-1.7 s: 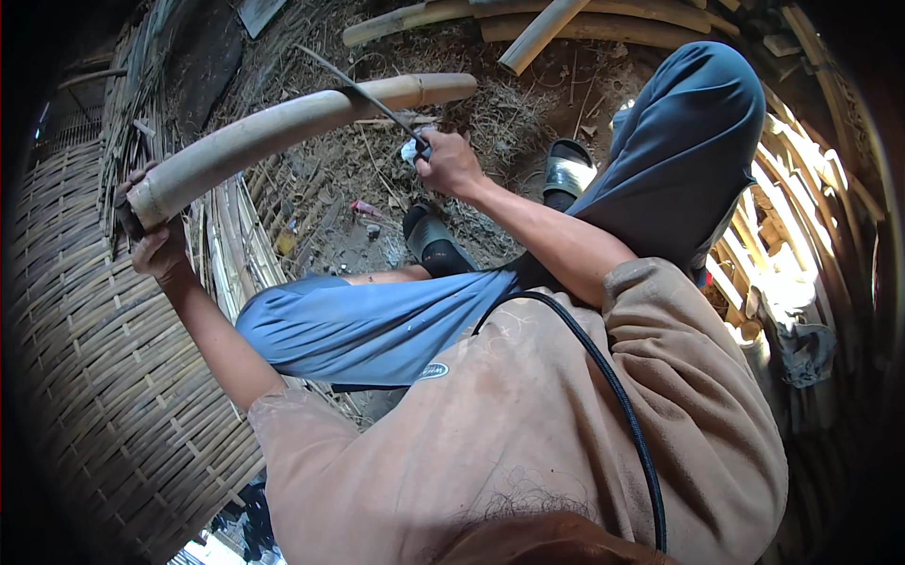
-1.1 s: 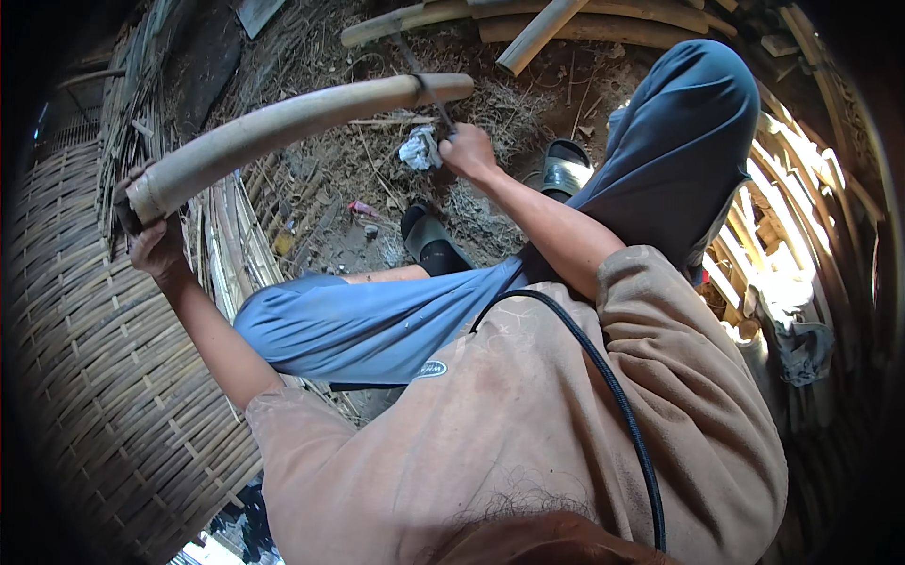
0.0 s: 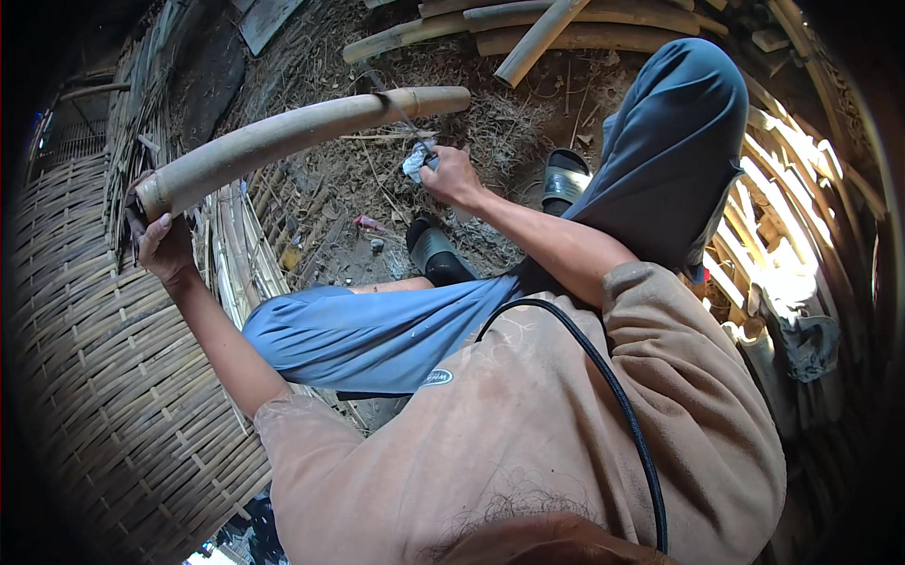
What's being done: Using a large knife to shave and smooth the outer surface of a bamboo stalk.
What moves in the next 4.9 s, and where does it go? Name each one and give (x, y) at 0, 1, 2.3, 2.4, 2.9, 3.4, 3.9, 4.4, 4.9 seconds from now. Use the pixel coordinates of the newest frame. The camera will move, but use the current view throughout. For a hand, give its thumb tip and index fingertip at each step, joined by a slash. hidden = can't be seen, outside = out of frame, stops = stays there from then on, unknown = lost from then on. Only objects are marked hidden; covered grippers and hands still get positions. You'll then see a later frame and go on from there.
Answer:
thick bamboo stalk: (288, 131) (286, 128) (294, 137) (290, 143) (286, 143) (285, 144) (289, 146) stops
large knife: (400, 114) (419, 98) (429, 97) (395, 107) (394, 113) (380, 104) (361, 111) (383, 106) (402, 98)
left hand: (161, 222)/(145, 179) (134, 215)/(141, 180) (143, 236)/(140, 196) (141, 241)/(138, 203) (140, 244)/(137, 203) (142, 246)/(137, 206) (145, 257)/(139, 214) stops
right hand: (427, 168)/(429, 162) (442, 142)/(451, 130) (454, 130)/(459, 132) (428, 144)/(431, 142) (432, 142)/(437, 150) (426, 143)/(428, 143) (415, 150)/(422, 147) (424, 137)/(433, 138) (436, 131)/(452, 123)

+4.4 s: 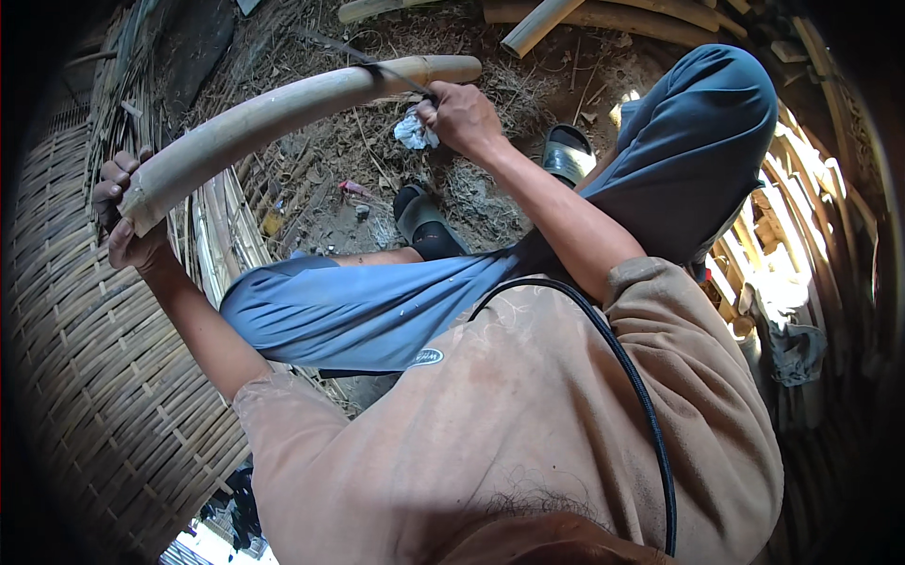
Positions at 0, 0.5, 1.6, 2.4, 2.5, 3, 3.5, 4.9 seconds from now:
large knife: (385, 69) (406, 63) (427, 65) (459, 66) (424, 70) (409, 71) (389, 68) (414, 65)
left hand: (123, 233)/(118, 189) (127, 230)/(121, 185) (136, 236)/(127, 194) (134, 214)/(132, 170) (131, 220)/(128, 177) (125, 211)/(124, 166) (122, 201)/(122, 161) (118, 192)/(123, 160)
right hand: (426, 104)/(435, 106) (439, 99)/(456, 91) (454, 106)/(466, 108) (476, 107)/(486, 108) (448, 114)/(454, 118) (444, 112)/(454, 119) (426, 113)/(433, 109) (441, 109)/(455, 109)

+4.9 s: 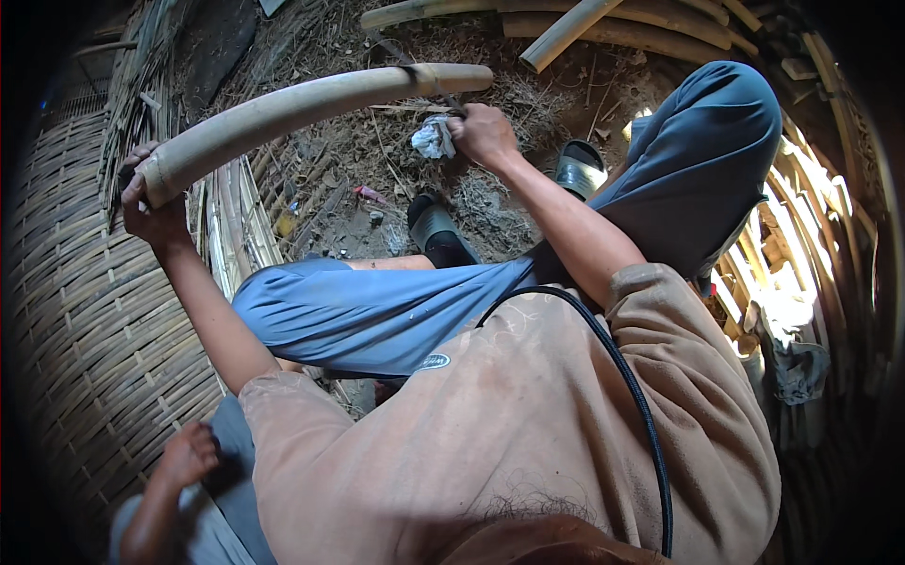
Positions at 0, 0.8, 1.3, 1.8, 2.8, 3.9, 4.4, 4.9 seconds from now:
thick bamboo stalk: (300, 105) (269, 119) (287, 108) (299, 101) (295, 106) (301, 103) (302, 103) (283, 109)
large knife: (427, 79) (422, 88) (444, 77) (453, 89) (400, 103) (469, 90) (446, 94) (414, 82)
left hand: (135, 188)/(141, 157) (144, 174)/(147, 155) (152, 158)/(154, 145) (152, 153)/(165, 135) (135, 166)/(143, 151) (148, 159)/(155, 146) (157, 148)/(157, 146) (149, 155)/(149, 146)
right hand: (452, 124)/(466, 123) (455, 125)/(462, 124) (473, 126)/(481, 128) (469, 131)/(483, 136) (439, 144)/(446, 145) (475, 129)/(486, 135) (464, 133)/(473, 138) (453, 131)/(459, 132)

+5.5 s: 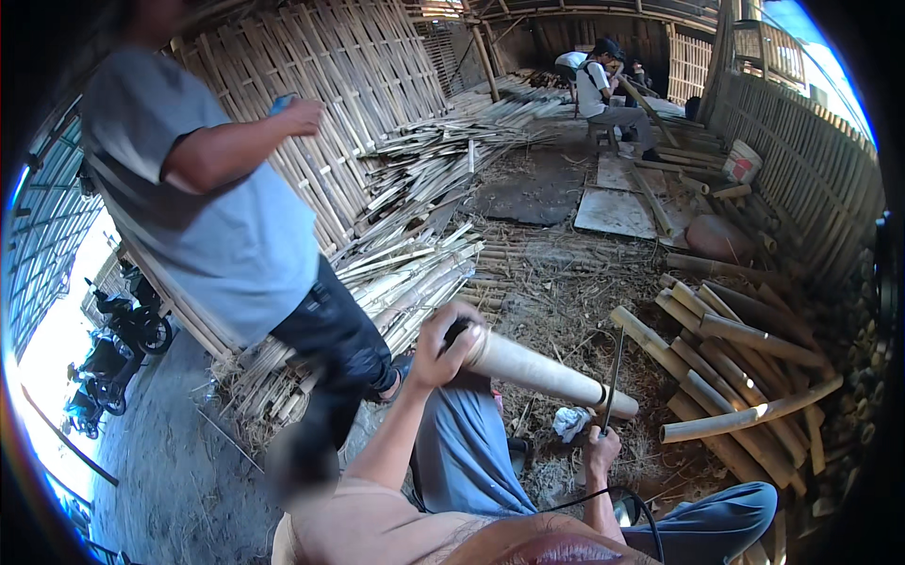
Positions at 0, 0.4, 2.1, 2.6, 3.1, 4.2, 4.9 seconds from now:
thick bamboo stalk: (544, 374) (535, 378) (531, 386) (531, 386) (531, 386) (591, 305) (564, 317)
large knife: (612, 388) (619, 386) (623, 395) (614, 404) (628, 384) (623, 376) (626, 404)
left hand: (479, 329)/(480, 321) (431, 353)/(445, 339) unknown

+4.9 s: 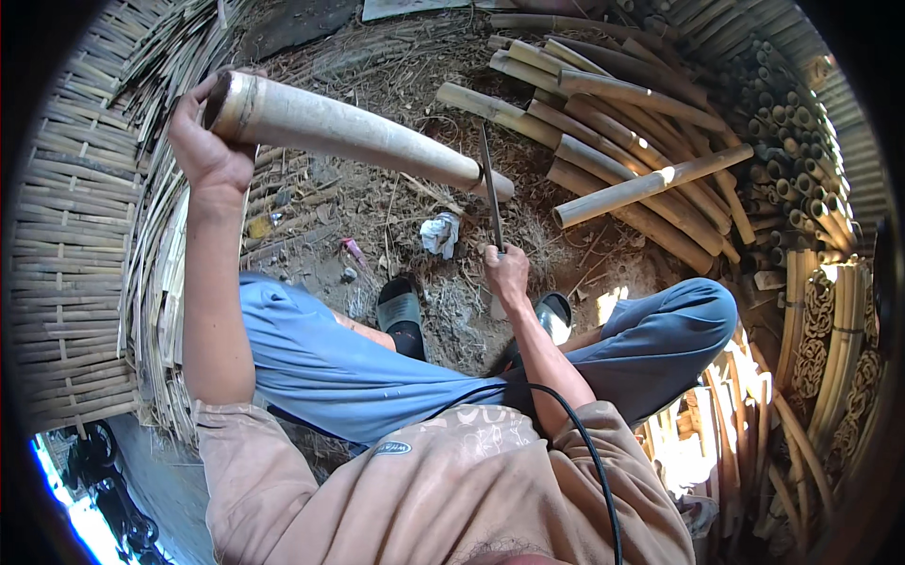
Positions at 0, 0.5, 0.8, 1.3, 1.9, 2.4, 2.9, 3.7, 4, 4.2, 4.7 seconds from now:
thick bamboo stalk: (356, 136) (349, 141) (357, 142) (353, 153) (353, 149) (351, 143) (366, 148) (372, 172) (368, 181) (373, 186) (375, 175)
large knife: (492, 198) (478, 196) (507, 211) (495, 211) (458, 195) (471, 181) (496, 195) (480, 191) (473, 186) (512, 206) (514, 222)
left hand: (209, 82)/(239, 64) (199, 95)/(231, 73) (193, 108)/(211, 91) (198, 118)/(212, 106) (198, 120)/(212, 109) (192, 99)/(226, 79) (184, 105)/(230, 74) (148, 147)/(221, 109) (149, 161)/(226, 129) (163, 157)/(234, 140) (141, 137)/(223, 96)
right hand: (490, 245)/(490, 256) (480, 250)/(485, 253) (492, 253)/(497, 260) (489, 256)/(490, 265) (467, 250)/(471, 251) (479, 243)/(481, 247) (486, 247)/(490, 253) (478, 248)/(480, 250) (476, 246)/(476, 248) (500, 247)/(502, 257) (492, 247)/(493, 262)

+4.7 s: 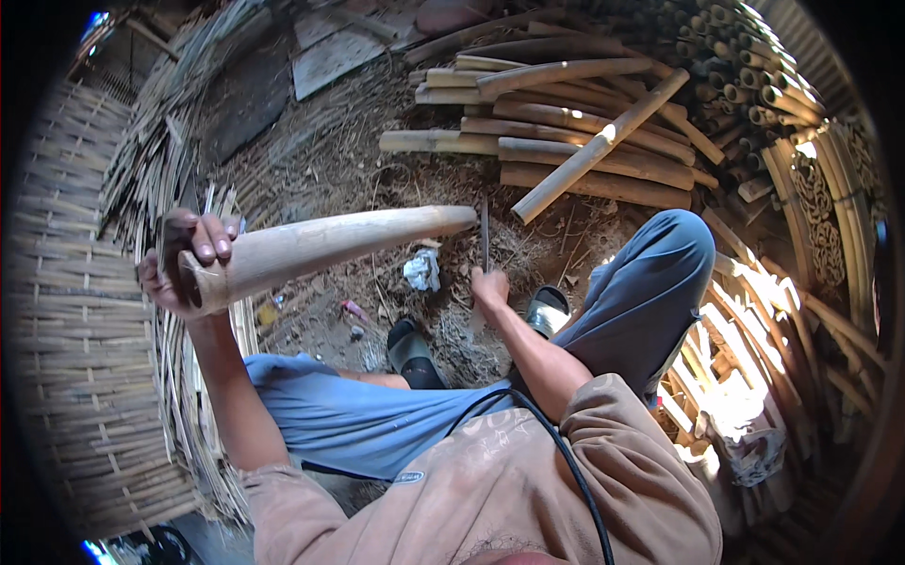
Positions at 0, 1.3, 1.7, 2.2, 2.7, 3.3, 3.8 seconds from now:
thick bamboo stalk: (328, 242) (688, 111) stops
large knife: (485, 237) (759, 214) (783, 354) (784, 407) (799, 410) (745, 315) (766, 310)
crumpled grey cloth: (749, 444) (749, 444) (749, 444) (757, 454) (758, 465) (756, 454) (756, 454)
left hand: (141, 264)/(186, 223) (295, 141)/(294, 137) (329, 221)/(328, 224) (322, 217)/(319, 216) (311, 228)/(308, 229) (289, 258)/(288, 261) (176, 219)/(179, 212)
right hand: (473, 267)/(481, 280) (713, 261)/(708, 260) (743, 387)/(746, 394) (751, 420)/(756, 432) (765, 418)/(763, 428) (731, 364)/(739, 363) (758, 354)/(768, 347)

